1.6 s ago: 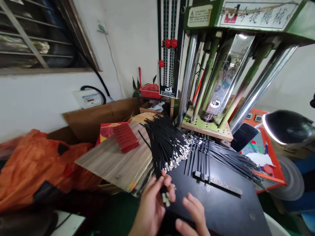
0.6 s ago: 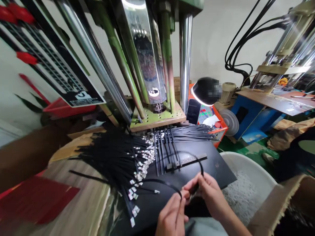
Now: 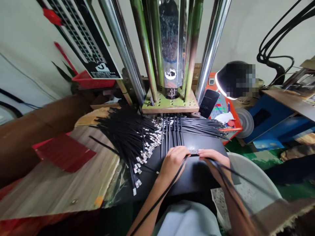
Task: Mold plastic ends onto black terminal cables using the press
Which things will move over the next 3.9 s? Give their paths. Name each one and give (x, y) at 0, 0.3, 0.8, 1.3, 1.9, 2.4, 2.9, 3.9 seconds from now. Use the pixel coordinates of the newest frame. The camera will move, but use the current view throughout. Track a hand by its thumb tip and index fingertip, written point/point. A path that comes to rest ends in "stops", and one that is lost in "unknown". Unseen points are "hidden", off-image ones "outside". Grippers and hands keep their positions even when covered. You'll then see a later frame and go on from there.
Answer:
bunch of black terminal cables: (224, 184) (223, 181) (215, 181) (219, 182) (214, 179) (217, 179) (211, 178) (196, 189)
left hand: (187, 155)/(192, 156) (189, 152)/(191, 153) (187, 175)/(192, 168) (163, 177)/(175, 175) (183, 149)/(188, 153) (179, 152)/(185, 155) (165, 163)/(168, 153) unknown
right hand: (202, 159)/(200, 158) (197, 152)/(194, 153) (199, 154)/(195, 155) (204, 153)/(201, 156) (204, 153)/(201, 157) (203, 156)/(197, 155) (205, 153)/(205, 153) (215, 165)/(212, 153)

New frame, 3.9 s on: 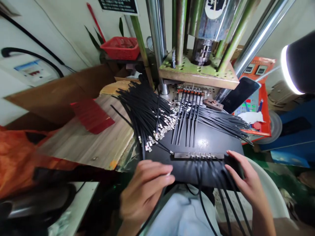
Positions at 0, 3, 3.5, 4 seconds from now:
slotted metal fixture bar: (190, 94) hidden (190, 97) (165, 100)
bunch of black terminal cables: (187, 121) hidden (211, 116) hidden
right hand: (228, 167)/(227, 154) (223, 156)/(223, 157) (225, 150)/(220, 144) unknown

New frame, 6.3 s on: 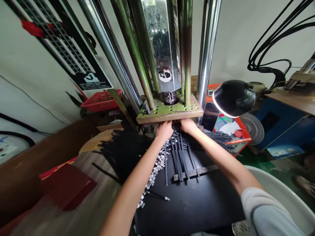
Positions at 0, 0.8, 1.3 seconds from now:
left hand: (170, 127)/(170, 124) (170, 125)/(171, 127) (172, 145)/(174, 135)

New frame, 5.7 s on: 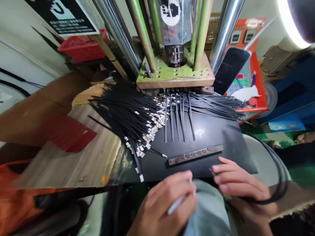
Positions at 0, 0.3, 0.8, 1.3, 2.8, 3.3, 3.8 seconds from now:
bunch of black terminal cables: (278, 177) (228, 184) (195, 174) (199, 169) (199, 171) (198, 174) (197, 178)
right hand: (227, 190)/(222, 192) (206, 158)/(201, 161) (204, 157)/(197, 157) (208, 154)/(203, 156) (226, 157)/(223, 152) (231, 156)/(226, 157) (235, 155)/(232, 151)

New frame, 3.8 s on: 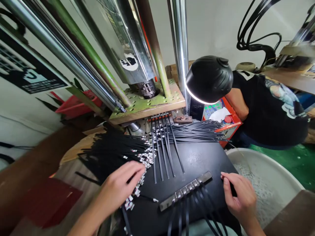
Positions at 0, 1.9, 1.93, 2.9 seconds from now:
slotted metal fixture bar: (160, 118) (160, 118) (160, 118) (147, 135)
bunch of black terminal cables: (166, 149) (166, 149) (166, 149) (187, 132)
right hand: (226, 180)/(221, 176) (224, 175)/(220, 173) (224, 175)/(220, 173) (175, 134)/(172, 132)

